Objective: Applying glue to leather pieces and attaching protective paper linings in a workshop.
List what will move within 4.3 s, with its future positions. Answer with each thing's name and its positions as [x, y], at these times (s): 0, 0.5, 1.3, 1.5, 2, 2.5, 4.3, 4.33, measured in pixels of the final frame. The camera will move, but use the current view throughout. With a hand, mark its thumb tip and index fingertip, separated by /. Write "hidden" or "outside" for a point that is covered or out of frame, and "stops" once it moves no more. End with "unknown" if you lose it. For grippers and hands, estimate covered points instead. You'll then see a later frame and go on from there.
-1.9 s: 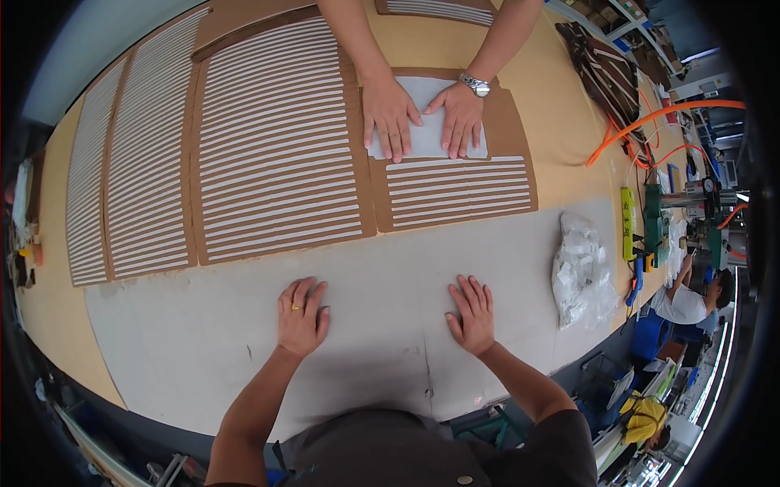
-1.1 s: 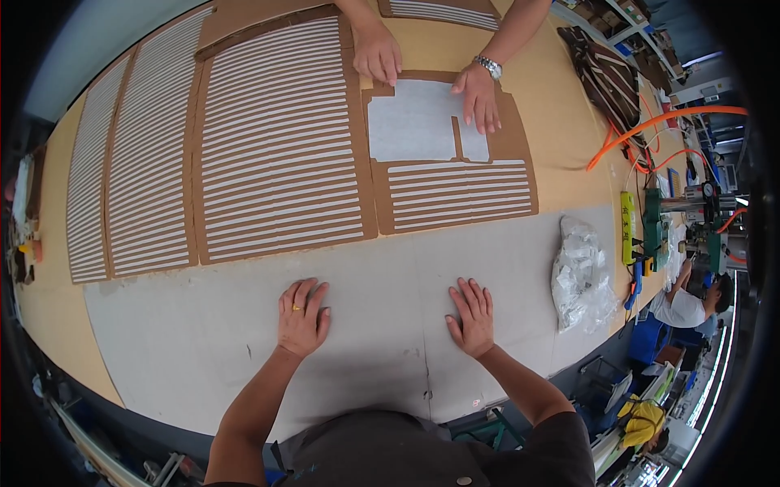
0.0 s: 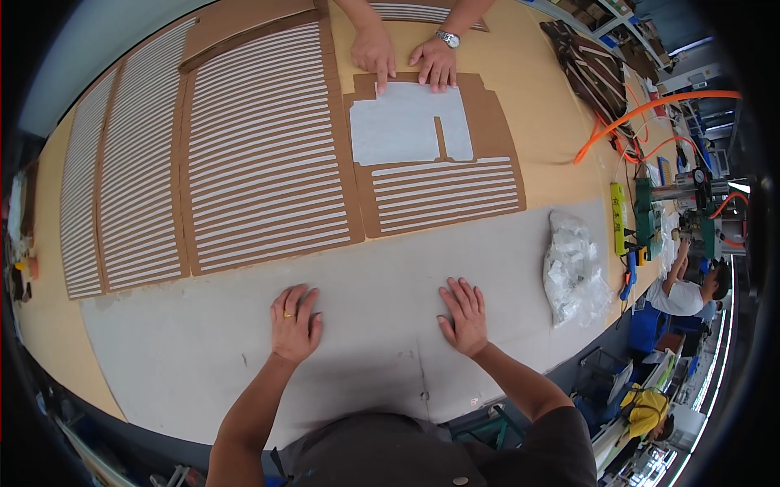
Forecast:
right hand: [440, 318]/[444, 290] [439, 319]/[441, 290] [438, 318]/[441, 289] [437, 320]/[440, 291] [447, 328]/[449, 309] [491, 150]/[485, 139] [561, 150]/[563, 131] [561, 150]/[563, 131]

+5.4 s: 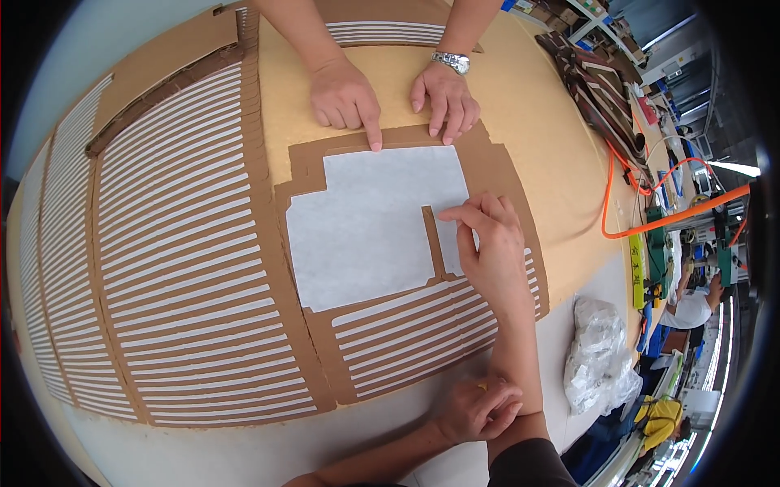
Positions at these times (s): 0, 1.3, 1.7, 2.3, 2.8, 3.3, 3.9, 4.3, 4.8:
left hand: [514, 398]/[519, 392] [516, 407]/[508, 404] [519, 417]/[515, 399] [506, 397]/[513, 386] [513, 400]/[515, 387] [510, 400]/[515, 385] [511, 401]/[513, 388] [506, 402]/[511, 387] [503, 397]/[509, 383]
right hand: [466, 228]/[449, 219] [558, 314]/[558, 306] outside [450, 153]/[437, 143] [588, 295]/[582, 283] unknown

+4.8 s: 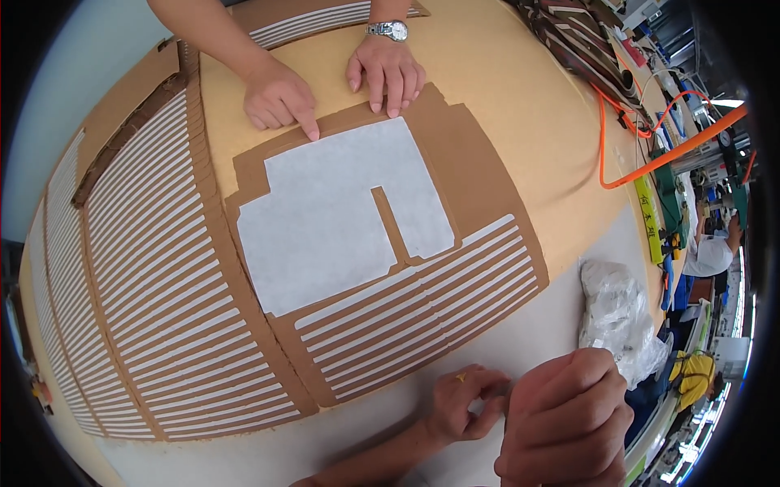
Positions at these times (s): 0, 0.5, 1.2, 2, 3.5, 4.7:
right hand: outside outside/[472, 472] outside/[485, 484] [365, 457]/[363, 444] [349, 403]/[336, 392] [355, 390]/[356, 389]

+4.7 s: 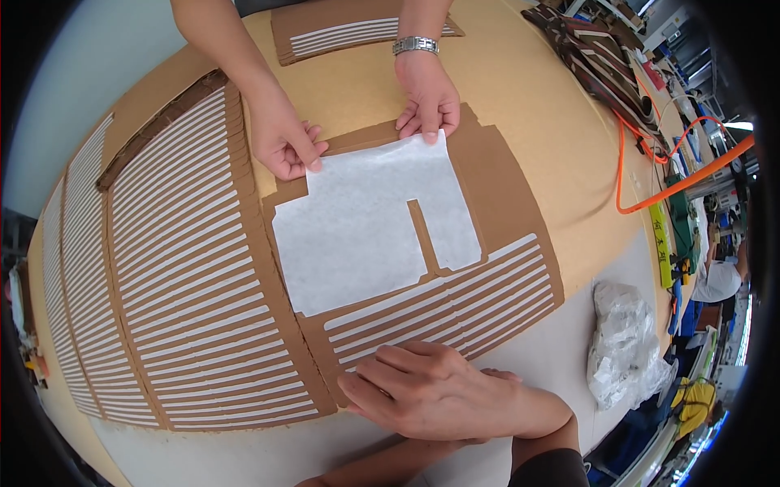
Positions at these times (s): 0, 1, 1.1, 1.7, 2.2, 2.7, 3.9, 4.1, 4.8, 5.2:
white paper lining with slot: [372, 219] [372, 219] [372, 219] [372, 219] [372, 219] [372, 219] [375, 226] [366, 227] [381, 216] [382, 202]
right hand: [381, 390]/[383, 388] [439, 205]/[427, 203] [437, 206]/[426, 203] [523, 347]/[516, 342] [511, 341]/[504, 338] [511, 340]/[504, 335] [484, 275]/[479, 264] [455, 264]/[463, 238] [425, 152]/[430, 135] [419, 150]/[429, 125]

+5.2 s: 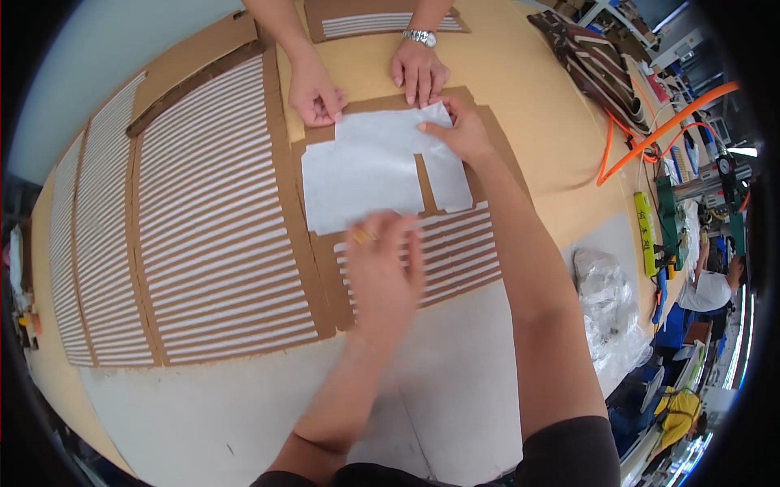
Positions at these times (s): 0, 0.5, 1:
left hand: [409, 238]/[411, 224] [338, 235]/[341, 227] [377, 169]/[383, 145]
right hand: [419, 123]/[429, 103] [410, 130]/[418, 116] [423, 151]/[435, 120]

